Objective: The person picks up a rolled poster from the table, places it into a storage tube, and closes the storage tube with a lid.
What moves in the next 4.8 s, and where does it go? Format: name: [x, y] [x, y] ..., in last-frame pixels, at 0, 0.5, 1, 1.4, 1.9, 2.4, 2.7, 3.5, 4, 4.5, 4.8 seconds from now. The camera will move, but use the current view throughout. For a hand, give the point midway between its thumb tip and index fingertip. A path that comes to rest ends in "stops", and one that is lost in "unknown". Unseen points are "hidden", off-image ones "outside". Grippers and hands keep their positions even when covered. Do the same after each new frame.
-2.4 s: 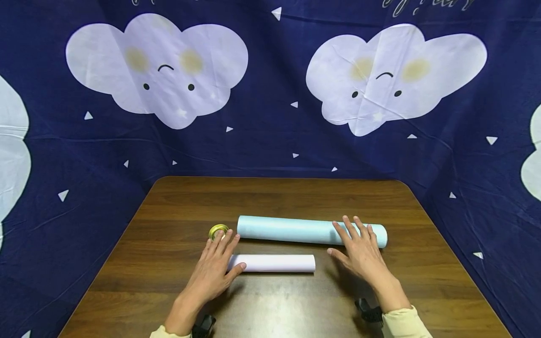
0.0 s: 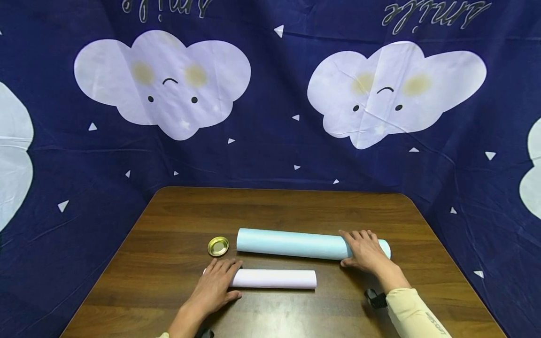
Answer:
white rolled poster: [260, 278] [260, 278] [260, 278] [260, 278] [260, 278] [258, 277] [258, 278] [255, 277] [252, 277] [248, 274] [246, 274]
light blue storage tube: [313, 245] [313, 245] [313, 245] [313, 245] [313, 245] [313, 245] [313, 245] [314, 245] [317, 243] [319, 241] [323, 241]
left hand: [242, 279] [241, 278] [241, 277] [240, 277] [239, 280] [237, 280] [237, 280] [233, 279] [230, 279] [227, 276] [225, 276]
right hand: [342, 248] [341, 249] [342, 249] [342, 248] [342, 248] [342, 248] [342, 248] [343, 248] [346, 247] [349, 245] [352, 244]

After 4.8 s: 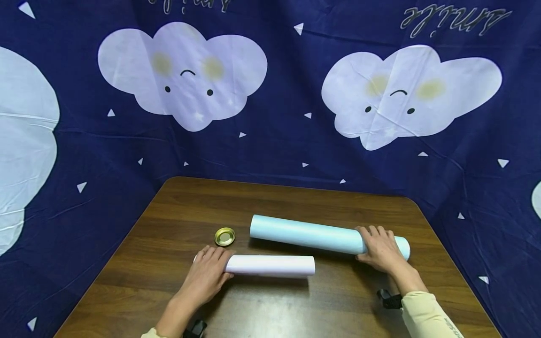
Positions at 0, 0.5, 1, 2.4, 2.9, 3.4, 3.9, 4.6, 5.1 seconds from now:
white rolled poster: [254, 265] [252, 259] [247, 255] [233, 247] [228, 245] [225, 243] [219, 238] [216, 234] [215, 231]
light blue storage tube: [330, 238] [336, 236] [345, 234] [362, 234] [369, 235] [373, 236] [378, 238] [382, 241] [380, 242]
left hand: [233, 266] [231, 261] [226, 256] [212, 248] [208, 246] [203, 243] [196, 239] [194, 235] [193, 232]
right hand: [358, 243] [366, 242] [374, 240] [393, 241] [400, 242] [405, 242] [410, 244] [415, 247] [414, 249]

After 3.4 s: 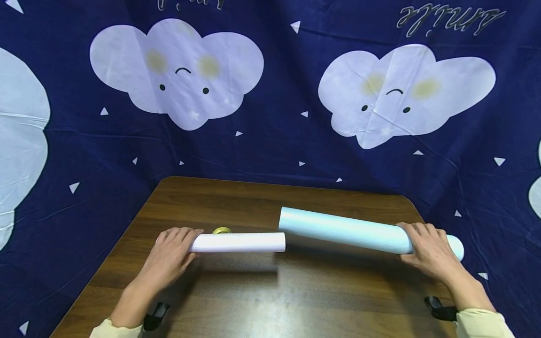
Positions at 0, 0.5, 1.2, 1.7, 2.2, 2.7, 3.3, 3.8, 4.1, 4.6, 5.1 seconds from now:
white rolled poster: [221, 243] [216, 238] [213, 234] [212, 232] [214, 231] [218, 231] [222, 231] [225, 230] [228, 231] [232, 231] [236, 232]
light blue storage tube: [370, 235] [374, 236] [378, 239] [377, 240] [376, 242] [373, 241] [370, 241] [367, 241] [366, 242] [365, 241] [361, 240]
left hand: [200, 244] [193, 239] [191, 235] [190, 233] [192, 232] [196, 231] [200, 231] [203, 231] [206, 232] [212, 232] [217, 232]
right hand: [401, 241] [406, 242] [411, 245] [410, 247] [409, 247] [407, 247] [403, 246] [401, 247] [399, 247] [398, 246] [395, 245]

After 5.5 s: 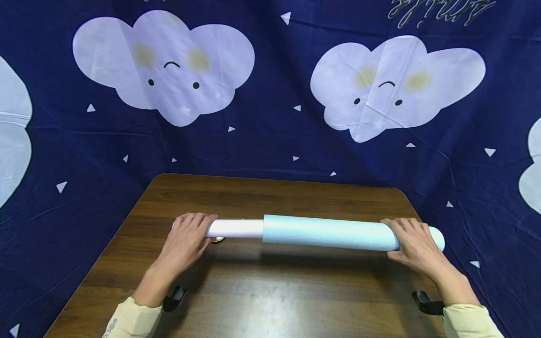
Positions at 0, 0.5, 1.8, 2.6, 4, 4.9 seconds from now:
white rolled poster: [233, 228] [237, 228] [241, 229] stops
light blue storage tube: [353, 234] [352, 234] [344, 233] [338, 231] stops
left hand: [214, 228] [219, 228] [231, 228] [237, 228] [245, 229] [247, 229]
right hand: [386, 238] [385, 237] [377, 235] [371, 233] stops

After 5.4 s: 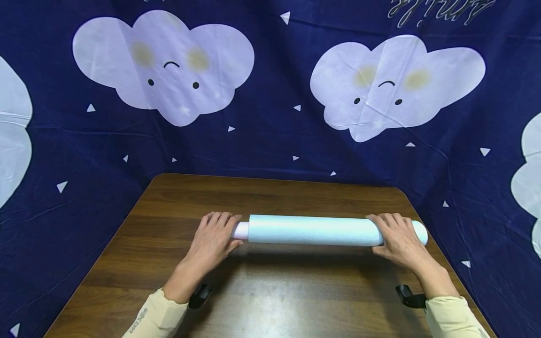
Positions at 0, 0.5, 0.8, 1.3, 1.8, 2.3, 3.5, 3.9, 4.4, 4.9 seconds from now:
white rolled poster: [241, 230] [234, 230] [231, 229] [230, 230] [230, 229] [230, 230] [229, 231] [231, 231] [232, 231] [236, 232]
left hand: [242, 230] [229, 228] [222, 228] [217, 228] [216, 229] [215, 229] [213, 228] [215, 229] [220, 229] [226, 230]

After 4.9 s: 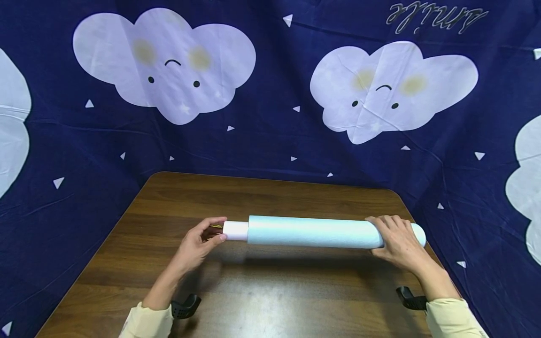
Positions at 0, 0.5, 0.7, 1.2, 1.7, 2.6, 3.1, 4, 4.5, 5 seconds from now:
left hand: [226, 228] [235, 229] [238, 229] [246, 229] [250, 229] [252, 230] [249, 228] [222, 221] [219, 224] [219, 225]

